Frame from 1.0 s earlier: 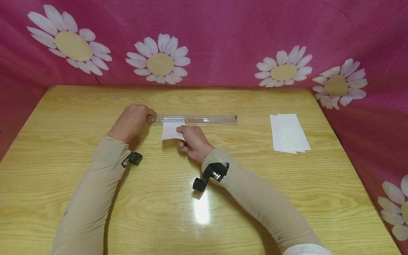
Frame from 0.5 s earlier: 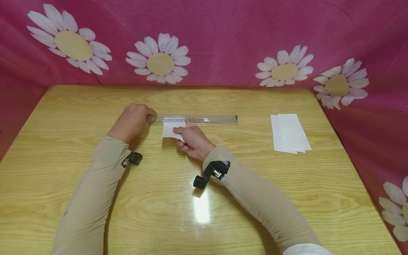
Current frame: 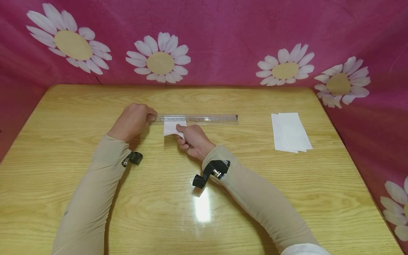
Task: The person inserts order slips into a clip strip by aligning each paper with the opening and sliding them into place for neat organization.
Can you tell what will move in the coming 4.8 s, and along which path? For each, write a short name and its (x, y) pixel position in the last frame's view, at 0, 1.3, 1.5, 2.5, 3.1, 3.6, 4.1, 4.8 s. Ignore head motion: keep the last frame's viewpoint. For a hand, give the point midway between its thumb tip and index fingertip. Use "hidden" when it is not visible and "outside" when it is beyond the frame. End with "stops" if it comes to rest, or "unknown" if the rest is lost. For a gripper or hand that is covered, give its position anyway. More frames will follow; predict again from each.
white paper order slip: (175, 127) (184, 126) (185, 126) (193, 126) (196, 126) (198, 127) (201, 127) (204, 128)
right hand: (179, 128) (189, 127) (190, 127) (199, 126) (202, 127) (204, 127) (206, 128) (209, 128)

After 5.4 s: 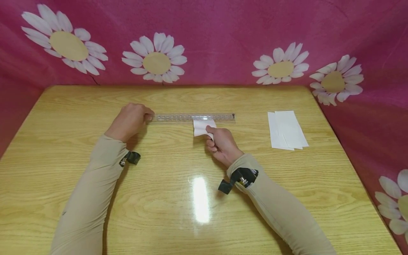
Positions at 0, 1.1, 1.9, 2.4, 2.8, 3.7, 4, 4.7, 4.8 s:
white paper order slip: (204, 127) (204, 128) (205, 126) (209, 126) (211, 125) (219, 126) (221, 126) stops
right hand: (209, 128) (208, 128) (211, 128) (215, 127) (217, 128) (224, 128) (226, 128) stops

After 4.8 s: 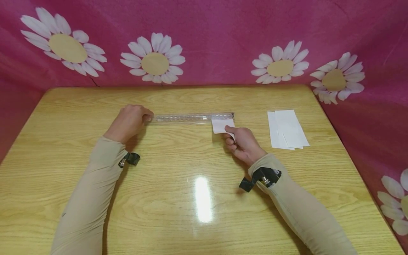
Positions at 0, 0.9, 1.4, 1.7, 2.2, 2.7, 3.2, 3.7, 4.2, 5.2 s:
white paper order slip: (222, 126) (223, 126) (224, 127) (224, 127) (225, 129) (225, 130) (225, 133) (225, 136) stops
right hand: (228, 128) (228, 129) (229, 129) (233, 131) (234, 133) (233, 136) (233, 140) (252, 136) (280, 120) (297, 129)

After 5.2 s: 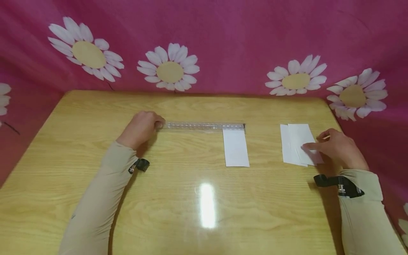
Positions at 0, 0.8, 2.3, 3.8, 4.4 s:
white paper order slip: (305, 144) (305, 143) (303, 127) (292, 131) (286, 131)
right hand: (311, 142) (311, 149) (309, 128) (296, 129) (289, 130)

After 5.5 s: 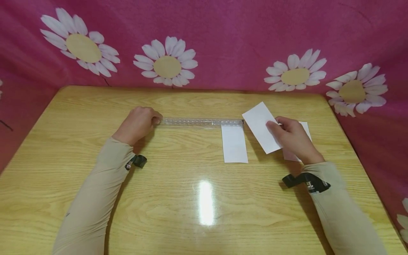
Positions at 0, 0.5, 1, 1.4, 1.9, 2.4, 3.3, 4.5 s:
white paper order slip: (264, 127) (252, 129) (241, 129) (232, 128) (220, 130) (208, 131) (191, 135) (173, 141)
right hand: (269, 128) (258, 127) (246, 127) (237, 127) (225, 129) (214, 129) (197, 133) (182, 141)

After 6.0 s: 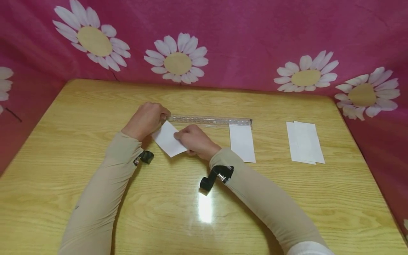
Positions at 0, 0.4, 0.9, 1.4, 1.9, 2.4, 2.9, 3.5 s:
white paper order slip: (170, 139) (165, 137) (164, 133) (163, 132) (164, 130) (165, 130) stops
right hand: (178, 139) (174, 137) (171, 135) (170, 133) (172, 131) (173, 130) (175, 130) (177, 130)

